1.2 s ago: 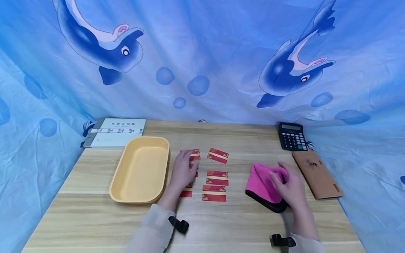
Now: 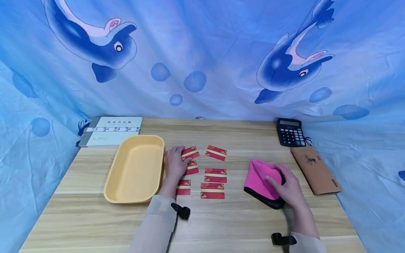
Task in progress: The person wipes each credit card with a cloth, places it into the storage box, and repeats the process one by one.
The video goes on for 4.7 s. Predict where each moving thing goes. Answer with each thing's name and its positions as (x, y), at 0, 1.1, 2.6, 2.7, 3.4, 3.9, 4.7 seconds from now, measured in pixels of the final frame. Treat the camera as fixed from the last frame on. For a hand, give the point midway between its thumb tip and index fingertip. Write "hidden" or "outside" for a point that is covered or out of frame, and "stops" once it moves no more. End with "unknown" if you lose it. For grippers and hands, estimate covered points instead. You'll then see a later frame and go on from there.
red card with gold stripe: (189, 153) (190, 152) (190, 153) (190, 153) (195, 149) (200, 148) (212, 148)
pink cloth with black trim: (266, 182) (267, 182) (261, 185) (261, 185) (263, 182) (251, 176) (230, 165)
left hand: (184, 152) (181, 150) (181, 150) (180, 150) (184, 148) (188, 148) (200, 149)
right hand: (269, 172) (262, 173) (253, 174) (253, 174) (266, 164) unknown

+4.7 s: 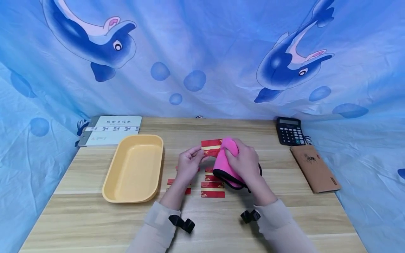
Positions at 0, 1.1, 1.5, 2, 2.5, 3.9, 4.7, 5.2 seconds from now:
pink cloth with black trim: (232, 164) (227, 160) (223, 160) (232, 158) (223, 165) (225, 160) (228, 159) (223, 162)
right hand: (224, 145) (216, 144) (211, 145) (224, 142) (214, 149) (215, 145) (216, 145) (214, 148)

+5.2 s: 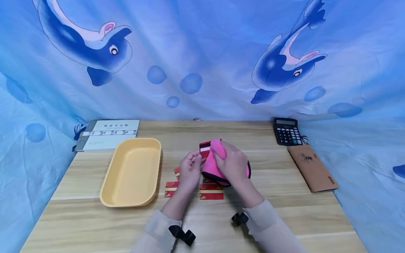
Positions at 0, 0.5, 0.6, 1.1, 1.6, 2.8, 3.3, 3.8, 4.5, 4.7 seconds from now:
red card with gold stripe: (209, 149) (203, 148) (200, 147) (185, 140) (157, 137) (141, 149) (142, 153) (144, 155) (144, 158) (144, 158)
pink cloth with black trim: (221, 163) (236, 164) (238, 164) (247, 166) (251, 167) (251, 169) stops
left hand: (199, 154) (188, 151) (186, 150) (168, 143) (141, 140) (124, 151) (126, 153) (128, 156) (134, 151) (137, 147)
right hand: (211, 150) (231, 147) (234, 147) (245, 148) (249, 149) (250, 152) stops

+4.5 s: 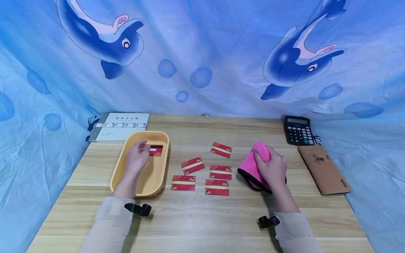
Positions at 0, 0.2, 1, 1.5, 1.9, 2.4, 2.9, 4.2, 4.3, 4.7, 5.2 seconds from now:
pink cloth with black trim: (256, 167) (257, 167) (260, 168) (260, 168) (260, 170) (264, 171) stops
left hand: (142, 143) (145, 139) (202, 147) (212, 153) (215, 148) (215, 148) (214, 152) stops

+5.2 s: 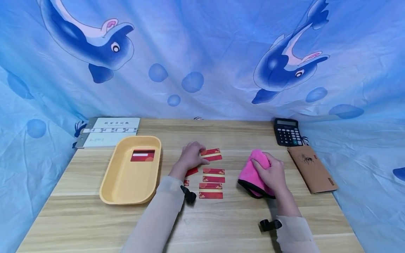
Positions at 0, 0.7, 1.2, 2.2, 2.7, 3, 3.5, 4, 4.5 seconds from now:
red card with gold stripe: (211, 155) (211, 154) (213, 150) (222, 145) (217, 150) (219, 148) (213, 151) (211, 155) (215, 153)
pink cloth with black trim: (256, 174) (255, 174) (253, 174) (221, 167) (233, 163) (224, 167) (231, 163) (227, 170) (226, 171)
left hand: (204, 156) (204, 155) (203, 149) (211, 151) (205, 151) (207, 152) (200, 149) (199, 148) (213, 156)
right hand: (253, 158) (251, 158) (249, 158) (214, 152) (227, 147) (215, 155) (225, 147) (221, 154) (218, 154)

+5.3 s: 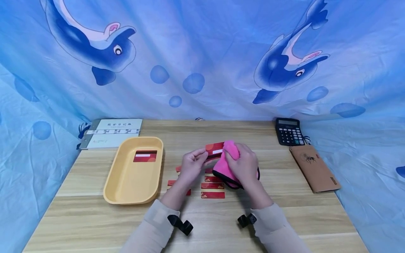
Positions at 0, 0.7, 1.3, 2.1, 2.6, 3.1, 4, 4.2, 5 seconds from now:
red card with gold stripe: (216, 150) (215, 150) (216, 149) (201, 144) (165, 138) (145, 144) (145, 154) stops
pink cloth with black trim: (230, 164) (229, 164) (225, 165) (238, 165) (242, 166) (246, 166) stops
left hand: (204, 151) (204, 152) (206, 153) (186, 146) (149, 139) (129, 144) (128, 152) stops
right hand: (225, 148) (222, 149) (218, 150) (235, 148) (240, 148) (246, 148) stops

